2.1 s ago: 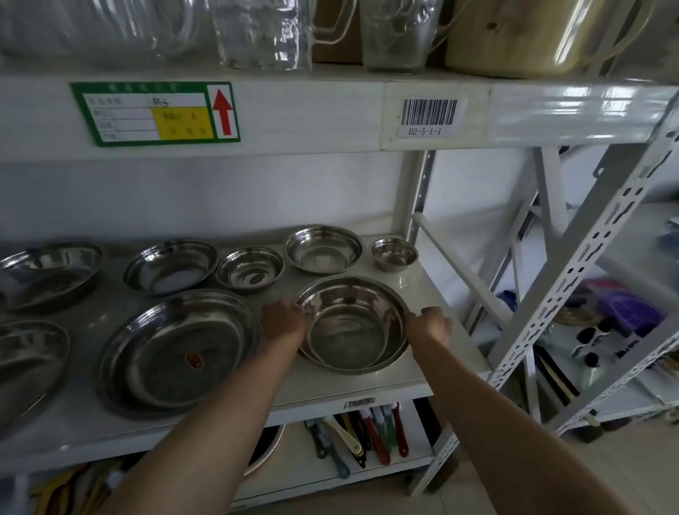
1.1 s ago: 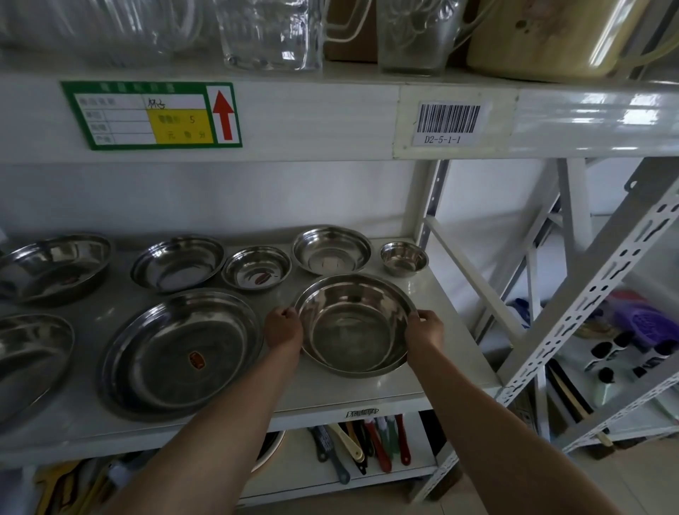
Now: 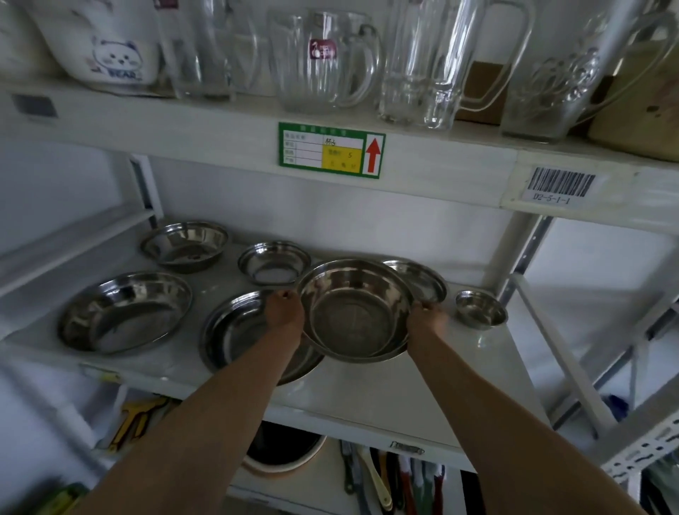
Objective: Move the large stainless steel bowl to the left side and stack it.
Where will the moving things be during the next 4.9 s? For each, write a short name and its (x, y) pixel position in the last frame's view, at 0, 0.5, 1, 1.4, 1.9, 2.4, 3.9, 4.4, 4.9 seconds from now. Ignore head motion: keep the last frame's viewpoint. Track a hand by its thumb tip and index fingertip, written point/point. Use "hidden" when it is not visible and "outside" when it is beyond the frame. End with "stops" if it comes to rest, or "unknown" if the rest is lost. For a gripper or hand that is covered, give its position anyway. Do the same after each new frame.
large plain stainless steel bowl: (355, 310) (290, 305) (223, 297) (162, 293) (127, 296) (127, 307) (140, 325) stops
left hand: (290, 294)/(297, 297) (223, 295)/(235, 303) (149, 290)/(164, 301) (79, 292)/(94, 303) (43, 292)/(59, 304) (44, 306)/(60, 315) (68, 270)/(71, 277) (102, 239)/(109, 255) (127, 237)/(120, 254)
right hand: (416, 302)/(412, 299) (349, 292)/(345, 290) (285, 279)/(282, 278) (222, 271)/(225, 271) (190, 272)/(193, 273) (188, 282)/(189, 284) (199, 269)/(203, 278) unknown

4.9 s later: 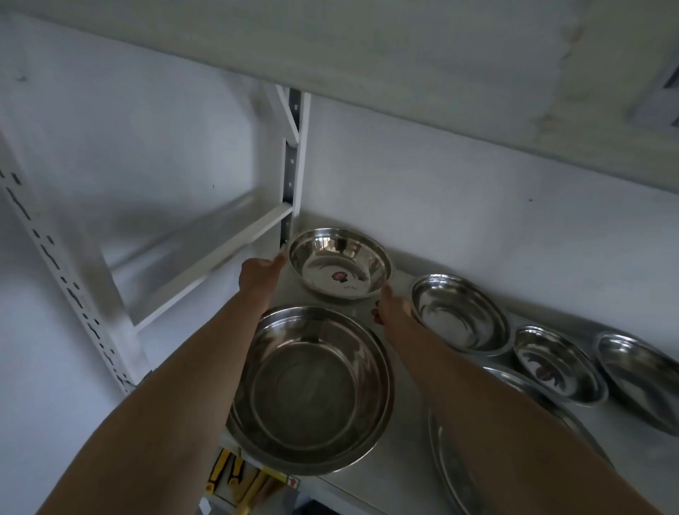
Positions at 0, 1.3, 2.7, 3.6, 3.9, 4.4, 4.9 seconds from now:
large steel bowl with red and blue sticker: (339, 263) (339, 265) (324, 273) (308, 368) (309, 377) stops
left hand: (287, 250)/(277, 272) (293, 249)/(297, 265) (250, 256)/(262, 277) (216, 365)/(229, 405) (224, 378)/(236, 395) (226, 380)/(234, 378) (228, 386)/(247, 407)
right hand: (382, 279)/(377, 306) (386, 271)/(374, 284) (395, 279)/(372, 302) (384, 367)/(380, 372) (385, 378)/(387, 375) (389, 382)/(395, 364) (369, 387)/(384, 391)

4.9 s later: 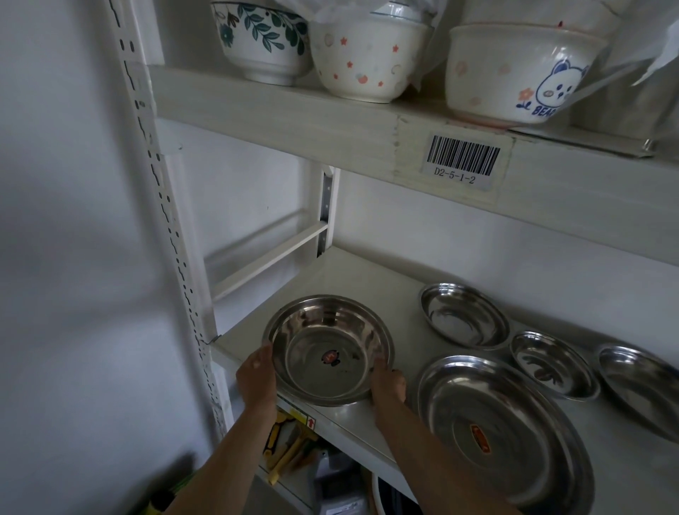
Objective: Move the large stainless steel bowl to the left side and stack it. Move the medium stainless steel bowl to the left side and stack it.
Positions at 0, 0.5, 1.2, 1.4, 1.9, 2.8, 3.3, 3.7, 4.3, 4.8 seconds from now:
large steel bowl with red and blue sticker: (329, 349) (329, 350) (350, 318) (373, 318) (459, 333) (659, 424) outside outside outside outside
left hand: (270, 344)/(281, 361) (277, 350)/(287, 370) (295, 321)/(306, 340) (316, 319)/(325, 342) (397, 322)/(405, 347) (571, 384)/(557, 394) (637, 443)/(633, 469) outside/(662, 490) outside outside
right hand: (374, 361)/(389, 370) (378, 357)/(371, 378) (401, 330)/(388, 351) (423, 327)/(412, 351) (514, 361)/(503, 377) outside outside outside outside outside

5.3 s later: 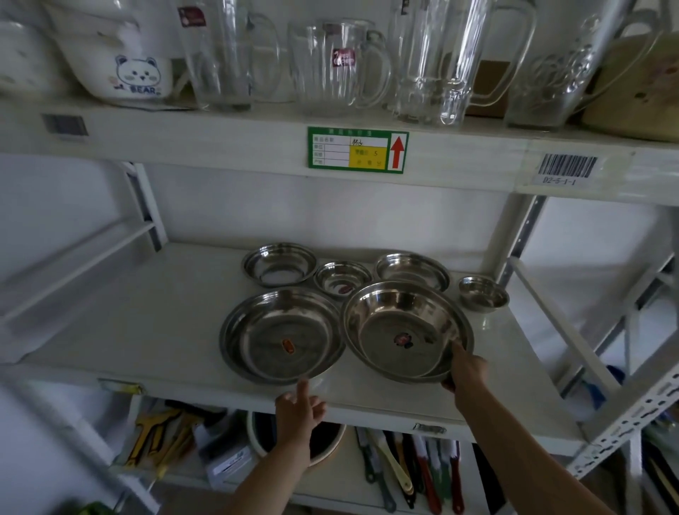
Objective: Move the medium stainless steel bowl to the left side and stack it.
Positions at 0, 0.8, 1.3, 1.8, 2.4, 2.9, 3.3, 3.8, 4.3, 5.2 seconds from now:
large steel bowl with red and blue sticker: (407, 330) (396, 331) (353, 326) (293, 325) (240, 320) (228, 322) stops
wide shallow steel dish with orange sticker: (283, 334) (265, 331) (222, 312) (161, 310) (115, 315) (116, 315) (121, 318) (121, 319) (120, 319) (115, 319)
left hand: (306, 377)/(312, 392) (268, 369)/(273, 368) (216, 351)/(212, 350) (153, 348)/(151, 348) (93, 344)/(101, 350) (86, 341)/(93, 348) (87, 343)/(95, 350) (85, 344)/(90, 351) (92, 340)/(110, 355) (184, 275)/(198, 294)
right hand: (454, 343)/(446, 358) (442, 341)/(439, 358) (397, 332)/(392, 349) (336, 323)/(329, 343) (281, 317)/(275, 335) (267, 319)/(259, 338) (270, 327)/(262, 342) (273, 326)/(265, 343) (272, 325)/(268, 344) (324, 292)/(324, 306)

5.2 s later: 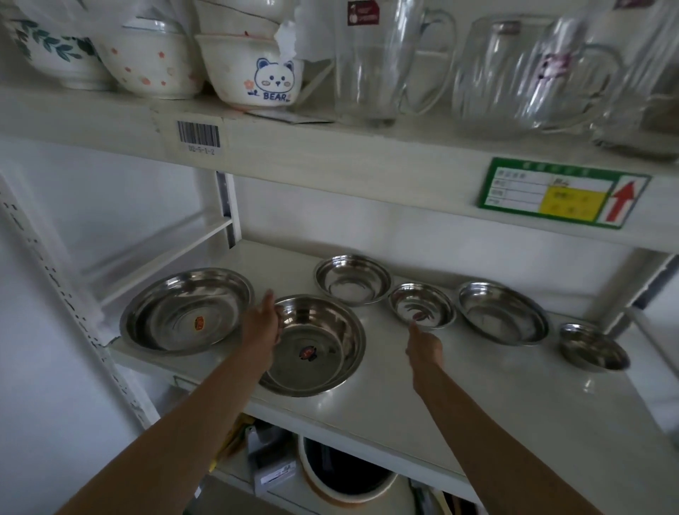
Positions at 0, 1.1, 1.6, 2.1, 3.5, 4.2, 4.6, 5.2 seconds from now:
medium steel bowl with white label: (502, 312) (502, 312) (503, 314) (502, 315) (392, 256) (353, 267) (352, 271) (354, 279)
left hand: (271, 289)/(283, 311) (482, 322)/(478, 344) (483, 315)/(481, 325) (475, 320)/(477, 326) (361, 260)/(362, 272) (326, 268)/(321, 280) (326, 270)/(318, 278) (329, 279)/(320, 275)
right hand: (410, 324)/(406, 337) (538, 347)/(532, 360) (537, 332)/(526, 349) (535, 335)/(521, 345) (418, 274)/(409, 283) (372, 288)/(376, 289) (368, 284)/(374, 294) (372, 299)/(377, 301)

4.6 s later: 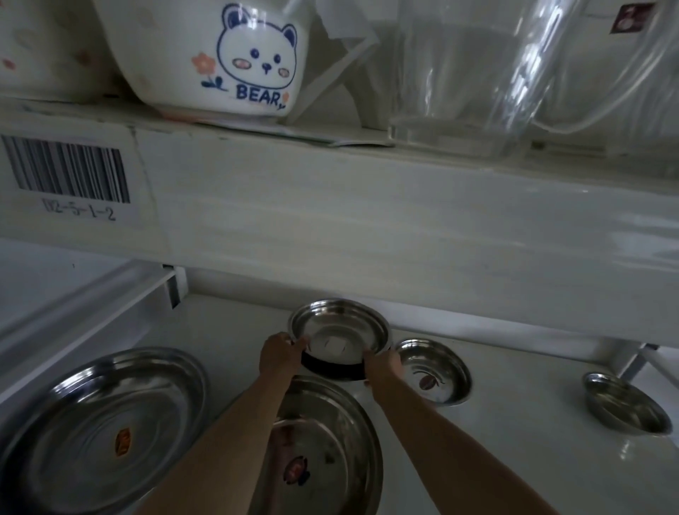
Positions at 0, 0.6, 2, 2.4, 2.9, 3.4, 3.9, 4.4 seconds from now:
medium steel bowl with white label: (339, 332) (342, 342) (348, 325) (374, 318) (434, 344) (498, 429) outside outside
left hand: (307, 336)/(295, 346) (311, 347)/(297, 340) (309, 331)/(303, 335) (331, 322)/(324, 323) (391, 354)/(390, 364) (466, 456)/(462, 469) outside outside
right hand: (363, 351)/(370, 361) (369, 370)/(376, 372) (373, 351)/(371, 358) (402, 343)/(399, 349) (481, 372)/(467, 384) (552, 448)/(547, 477) outside outside

